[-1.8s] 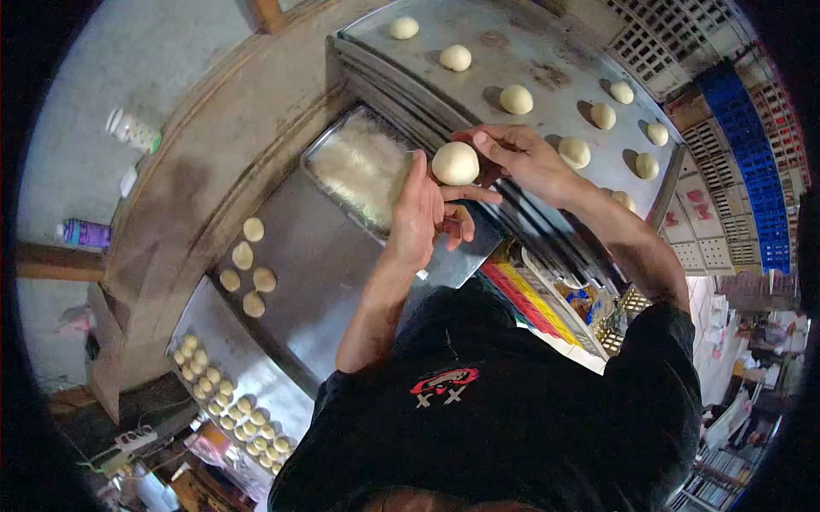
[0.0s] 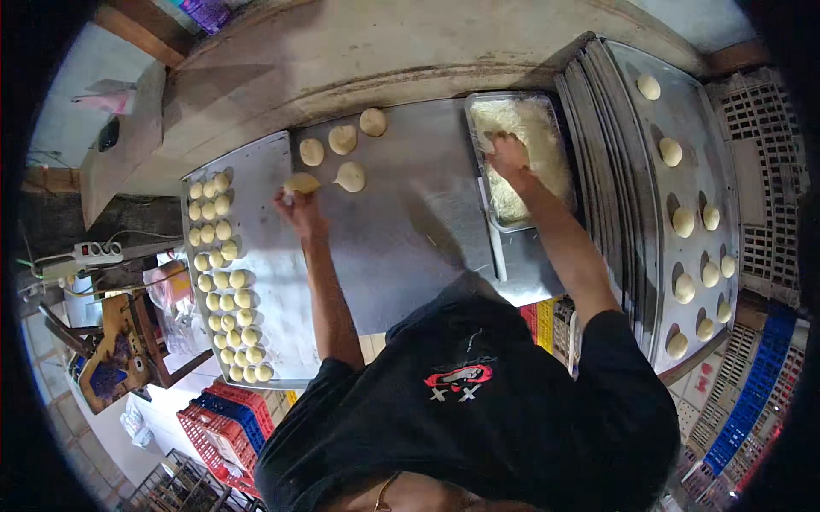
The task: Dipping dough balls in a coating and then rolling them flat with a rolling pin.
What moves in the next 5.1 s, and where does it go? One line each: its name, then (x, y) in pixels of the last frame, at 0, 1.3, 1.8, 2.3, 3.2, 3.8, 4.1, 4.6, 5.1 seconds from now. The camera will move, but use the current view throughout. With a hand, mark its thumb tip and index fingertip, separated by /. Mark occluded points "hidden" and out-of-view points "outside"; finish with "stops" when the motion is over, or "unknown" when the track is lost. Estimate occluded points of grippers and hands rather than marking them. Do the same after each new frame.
pale dough ball: (302, 184) (518, 145) (497, 147) (510, 168) (526, 165) (522, 168) (524, 171) (536, 196) (504, 225)
left hand: (298, 192)/(286, 187) (521, 148)/(519, 148) (498, 150)/(499, 132) (507, 158)/(514, 158) (529, 166)/(528, 148) (524, 172)/(521, 157) (523, 178)/(524, 160) (530, 187)/(540, 170) (483, 203)/(504, 193)
right hand: (488, 154)/(488, 134) (525, 166)/(532, 147) (521, 160)/(522, 155) (516, 167)/(530, 153) (533, 172)/(540, 154) (531, 183)/(535, 170) (532, 187)/(534, 173) (540, 192)/(542, 178) (519, 227)/(524, 220)

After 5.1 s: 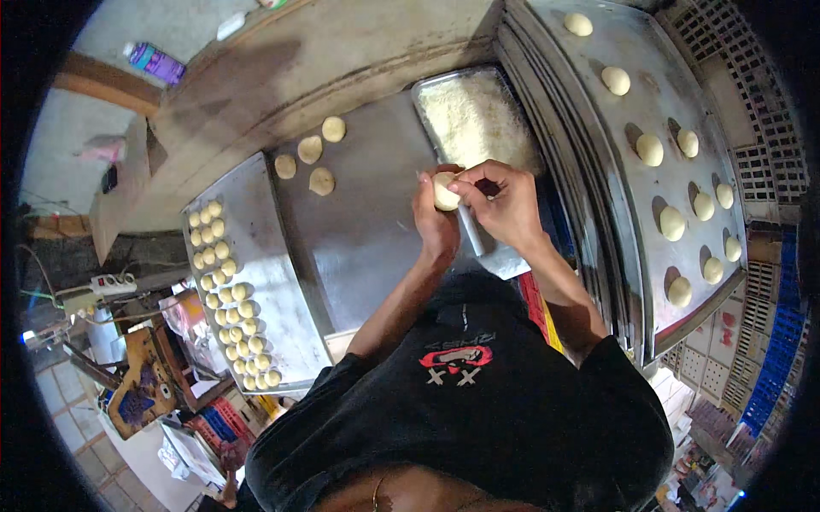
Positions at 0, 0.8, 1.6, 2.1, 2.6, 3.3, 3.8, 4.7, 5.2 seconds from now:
pale dough ball: (445, 191) (410, 238) (590, 226) (721, 141) (704, 138) stops
pale dough ball: (322, 182) (322, 182) (322, 182) (322, 182) (322, 182) (330, 176) (295, 192) (468, 132) (452, 122)
left hand: (421, 175)/(443, 162) (397, 202)/(429, 213) (570, 204)/(606, 246) (550, 202)/(547, 187) (488, 196)/(491, 186) (325, 193)/(312, 187) (283, 204)/(284, 187) (466, 124)/(476, 128) (454, 126)/(457, 118)
right hand: (457, 189)/(462, 181) (427, 250)/(418, 240) (595, 231)/(590, 208) (707, 133)/(717, 129) (709, 134)/(707, 130) (490, 76)/(489, 61) (489, 124)/(484, 116) (478, 139)/(483, 123) (474, 135)/(465, 117)

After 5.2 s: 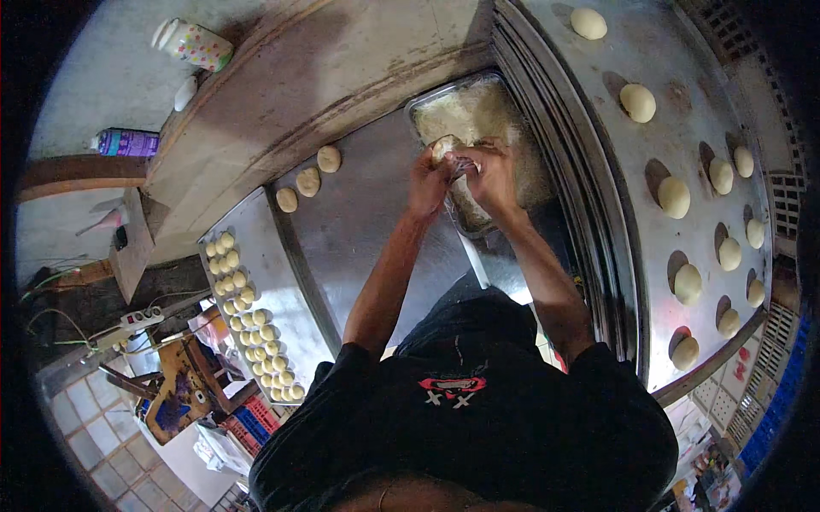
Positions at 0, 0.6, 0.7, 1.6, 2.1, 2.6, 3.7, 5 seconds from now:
pale dough ball: (446, 151) (458, 162) (461, 156) (446, 195) (429, 229) (401, 278) (361, 338) (601, 221)
left hand: (449, 155)/(453, 144) (455, 160)/(466, 153) (457, 165)/(461, 152) (461, 215)/(448, 168) (432, 228)/(423, 207) (396, 262)/(400, 247) (354, 293)/(384, 310) (575, 253)/(606, 236)
right hand: (473, 164)/(460, 145) (463, 172)/(470, 149) (466, 170)/(476, 146) (458, 194)/(460, 176) (446, 227)/(442, 208) (413, 269)/(404, 257) (365, 348)/(351, 344) (594, 249)/(604, 191)

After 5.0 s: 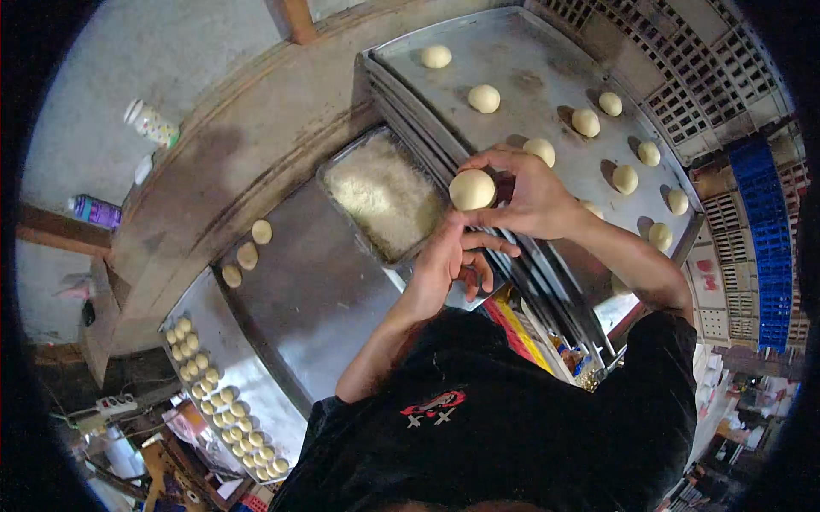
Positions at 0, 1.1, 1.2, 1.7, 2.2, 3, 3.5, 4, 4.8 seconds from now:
pale dough ball: (471, 191) (538, 81) stops
pale dough ball: (261, 232) (261, 232) (261, 232) (252, 231) (312, 240) (370, 195) (365, 205) (368, 191) (360, 209)
left hand: (445, 210)/(482, 201) (283, 262)/(267, 254) (280, 253)/(269, 249) (254, 236)/(243, 230) (292, 249)/(303, 224) (374, 189)/(371, 181) (364, 202)/(367, 191) (366, 196)/(365, 185) (363, 224)/(350, 191)
right hand: (470, 211)/(466, 167) (413, 31)/(417, 22) (368, 66)/(371, 56) (385, 177)/(385, 169) (393, 190)/(397, 182) (383, 191)/(377, 185) (375, 200)/(372, 194) (372, 202)/(377, 183) (369, 207)/(370, 195)

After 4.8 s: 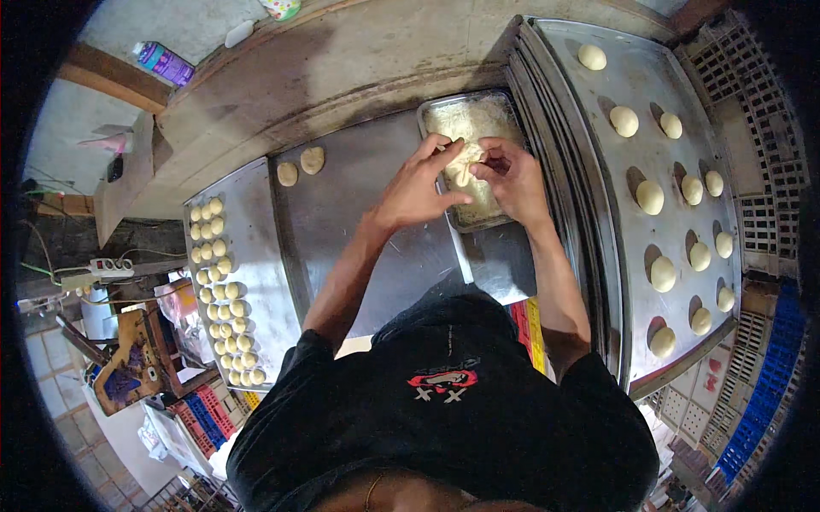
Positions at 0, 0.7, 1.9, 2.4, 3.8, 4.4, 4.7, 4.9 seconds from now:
pale dough ball: (464, 163) (428, 188) (355, 274) (341, 280) (703, 123) (694, 126) stops
left hand: (463, 179)/(464, 142) (430, 195)/(426, 172) (335, 233)/(371, 249) (321, 243)/(368, 250) (474, 224)/(471, 205) (403, 222)/(398, 205) (325, 212)/(305, 198) (319, 192)/(307, 187)
right hand: (473, 165)/(479, 154) (445, 193)/(440, 179) (367, 282)/(356, 277) (360, 286)/(349, 282) (692, 115)/(697, 108) (684, 111)/(687, 104) (572, 12)/(575, 0) (469, 93)/(467, 85)

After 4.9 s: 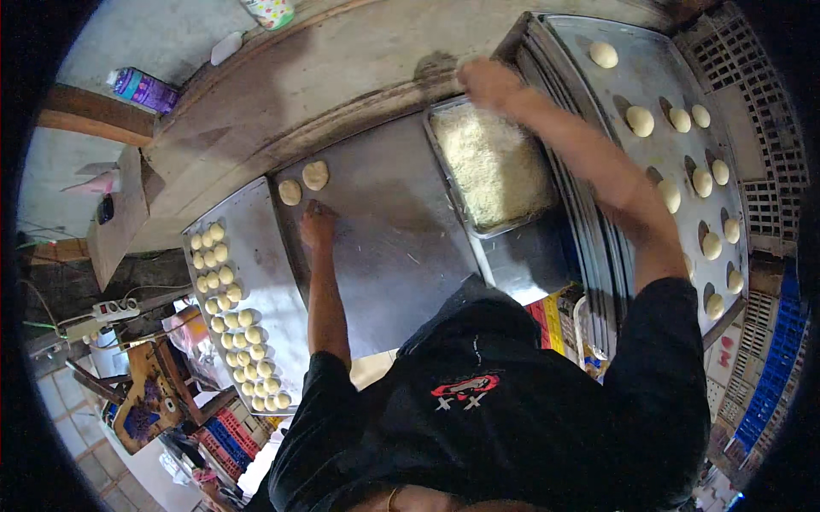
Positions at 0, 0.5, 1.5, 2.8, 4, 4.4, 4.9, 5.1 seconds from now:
pale dough ball: (315, 174) (307, 165) (496, 154) (502, 149) (501, 188) (500, 219) (427, 257) (408, 273)
left hand: (326, 204)/(312, 199) (309, 171)/(299, 165) (496, 157)/(498, 150) (490, 149)/(494, 135) (497, 198)/(494, 173) (485, 208)/(498, 182) (397, 241)/(421, 223) (387, 236)/(416, 244)
right hand: (481, 92)/(478, 83) (507, 172)/(508, 159) (506, 172)/(507, 154) (515, 176)/(520, 151) (511, 202)/(514, 189) (502, 208)/(500, 194) (437, 259)/(442, 249) (422, 287)/(414, 280)

